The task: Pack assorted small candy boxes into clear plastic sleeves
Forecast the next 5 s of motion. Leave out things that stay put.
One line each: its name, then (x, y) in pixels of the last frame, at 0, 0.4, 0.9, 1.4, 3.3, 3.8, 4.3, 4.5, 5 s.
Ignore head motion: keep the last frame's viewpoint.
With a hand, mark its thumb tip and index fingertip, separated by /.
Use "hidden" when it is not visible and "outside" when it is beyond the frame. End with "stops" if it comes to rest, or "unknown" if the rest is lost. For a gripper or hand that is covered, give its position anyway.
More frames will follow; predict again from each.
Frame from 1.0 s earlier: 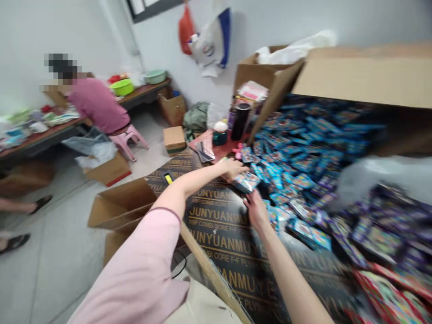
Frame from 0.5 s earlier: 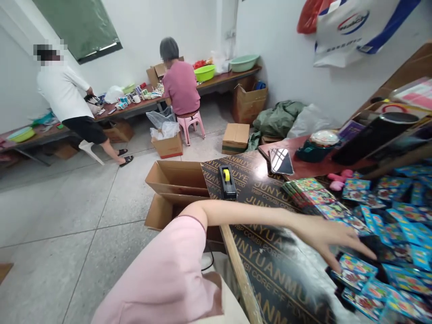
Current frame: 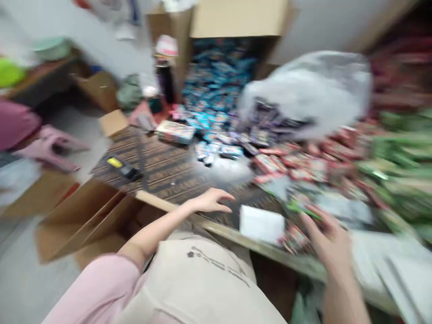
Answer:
white label sheet: (262, 224) (275, 233) (285, 226) (274, 212) hidden hidden hidden (215, 207) (220, 214)
empty open cardboard box: (111, 236) (111, 236) (111, 236) (111, 236) (131, 226) (134, 240) (139, 236) (134, 236) (143, 227)
left hand: (234, 214)/(238, 202) (263, 228)/(268, 211) (265, 232)/(271, 230) (258, 212)/(249, 188) (103, 233)/(97, 232) (101, 250)/(96, 254) (108, 225)/(106, 224) (108, 229)/(108, 230) (188, 206)/(189, 195)
right hand: (307, 219)/(306, 212) (292, 244)/(309, 229) (305, 235)/(297, 214) (286, 218)/(305, 200) unknown

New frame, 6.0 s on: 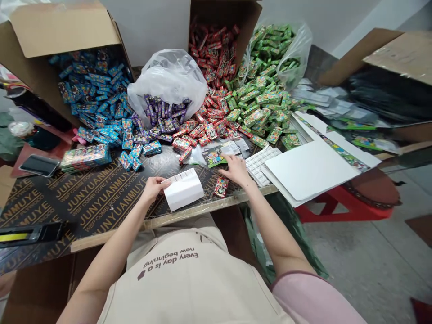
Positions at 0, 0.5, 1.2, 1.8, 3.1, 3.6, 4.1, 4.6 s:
white label sheet: (184, 189) (219, 184) stops
red candy box: (221, 187) (236, 172) (221, 181) stops
clear plastic sleeve with green printed label: (221, 155) (221, 155) (219, 156) (172, 171) (158, 187) (169, 176) (173, 187) (165, 191)
left hand: (175, 183)/(170, 185) (210, 176)/(206, 178) (176, 171)/(177, 172) (174, 168)/(178, 157) (148, 177)/(150, 187) (159, 185)/(162, 184) (167, 190)/(169, 183) (155, 177)/(157, 175)
right hand: (217, 173)/(218, 159) (227, 177)/(237, 158) (218, 162)/(212, 152) (178, 171)/(169, 168) (158, 182)/(157, 174) (170, 190)/(172, 186) (172, 173)/(175, 169) (173, 168)/(167, 171)

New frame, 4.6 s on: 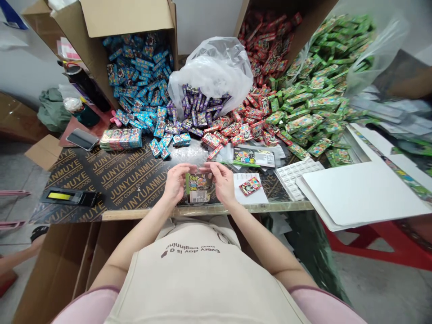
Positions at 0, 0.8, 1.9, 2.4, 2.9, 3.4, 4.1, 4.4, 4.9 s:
stack of filled candy sleeves: (121, 139) (121, 139) (127, 140) (127, 139) (127, 138) (118, 143) (115, 141) (111, 144) (111, 144)
clear plastic sleeve with green printed label: (198, 184) (200, 189) (198, 185) (200, 184) (205, 167) (206, 168) (194, 172) (179, 180) (183, 188)
blue candy box: hidden hidden hidden hidden hidden hidden hidden (176, 136) (180, 147)
left hand: (191, 169)/(193, 167) (197, 177)/(196, 176) (119, 150)/(126, 131) (120, 150)/(124, 130) (123, 149)/(126, 127) (118, 154)/(116, 136) (129, 149)/(118, 124) (173, 160)/(175, 150) (170, 182)/(165, 171)
right hand: (211, 163)/(203, 165) (207, 174)/(204, 175) (207, 172)/(202, 169) (206, 166)/(203, 164) (220, 144)/(221, 139) (221, 146)/(223, 141) (203, 151)/(202, 148) (177, 153)/(174, 154) (183, 152)/(181, 142)

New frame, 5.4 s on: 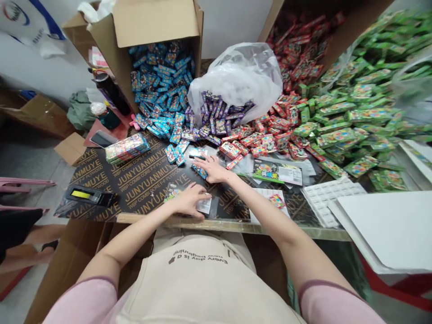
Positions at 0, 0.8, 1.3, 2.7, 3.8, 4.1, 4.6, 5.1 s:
clear plastic sleeve with green printed label: (191, 200) (191, 201) (191, 201) (196, 191) (185, 196) (185, 196) (189, 192) (197, 189)
blue candy box: (200, 170) (205, 172) (203, 171) (221, 193) hidden hidden hidden hidden
left hand: (203, 210)/(209, 192) (139, 95)/(138, 96) unknown
right hand: (209, 178)/(193, 163) (205, 182)/(202, 165) (206, 182)/(200, 165) (217, 209)/(219, 181) (223, 205)/(236, 163) (220, 209)/(228, 176) (217, 202)/(217, 179) (222, 193)/(229, 173)

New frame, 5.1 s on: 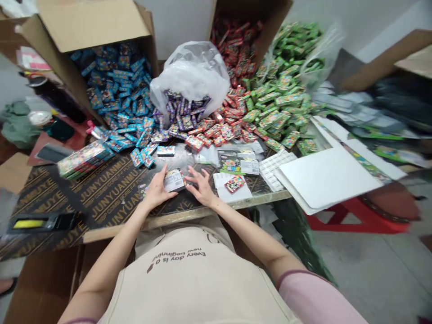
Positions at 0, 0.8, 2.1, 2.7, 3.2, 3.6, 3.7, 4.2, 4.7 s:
clear plastic sleeve with green printed label: (165, 184) (163, 187) (154, 194) (154, 194) (163, 187) (169, 183) (173, 181) (166, 193) (160, 181)
green candy box: hidden (246, 139) (191, 179) (191, 179) (193, 178) (188, 180) (191, 178) (207, 172) (203, 159)
left hand: (175, 192)/(166, 163) (174, 195)/(183, 183) (196, 180)/(194, 172) (186, 185)/(181, 176) (172, 196)/(166, 168) (174, 193)/(168, 163) (176, 190)/(170, 162) (174, 198)/(170, 196) (169, 188)/(170, 171)
right hand: (189, 182)/(192, 163) (244, 140)/(251, 132) (187, 192)/(185, 166) (192, 190)/(193, 163) (194, 187)/(192, 166) (190, 193)/(189, 165) (193, 191)/(193, 163) (207, 182)/(213, 162) (196, 167)/(194, 167)

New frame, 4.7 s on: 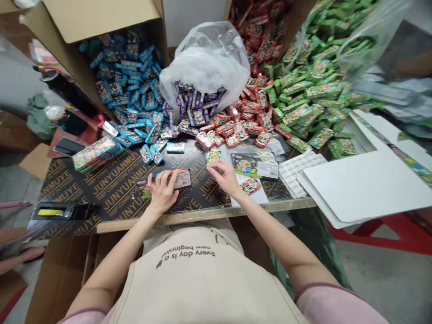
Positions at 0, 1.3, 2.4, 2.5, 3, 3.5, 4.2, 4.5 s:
clear plastic sleeve with green printed label: (167, 182) (164, 180) (165, 190) (168, 188) (174, 188) (168, 188) (160, 192) (160, 192)
green candy box: (214, 158) (211, 156) (211, 156) (211, 156) (211, 156) (209, 163) (205, 168) (202, 172)
purple candy box: hidden hidden (192, 174) (197, 175) (196, 186) hidden hidden hidden
red candy box: hidden hidden hidden hidden hidden hidden (183, 171) (191, 177)
left hand: (176, 188)/(178, 172) (171, 190)/(171, 169) (185, 179)/(188, 172) (185, 192)/(183, 171) (179, 198)/(175, 167) (181, 197)/(178, 173) (185, 169)/(188, 168) (190, 177)/(187, 180)
right hand: (206, 168)/(204, 167) (228, 132)/(237, 123) (193, 186)/(192, 161) (197, 186)/(197, 163) (195, 197)/(196, 172) (209, 172)/(207, 153) (191, 175)/(190, 166) (193, 192)/(197, 165)

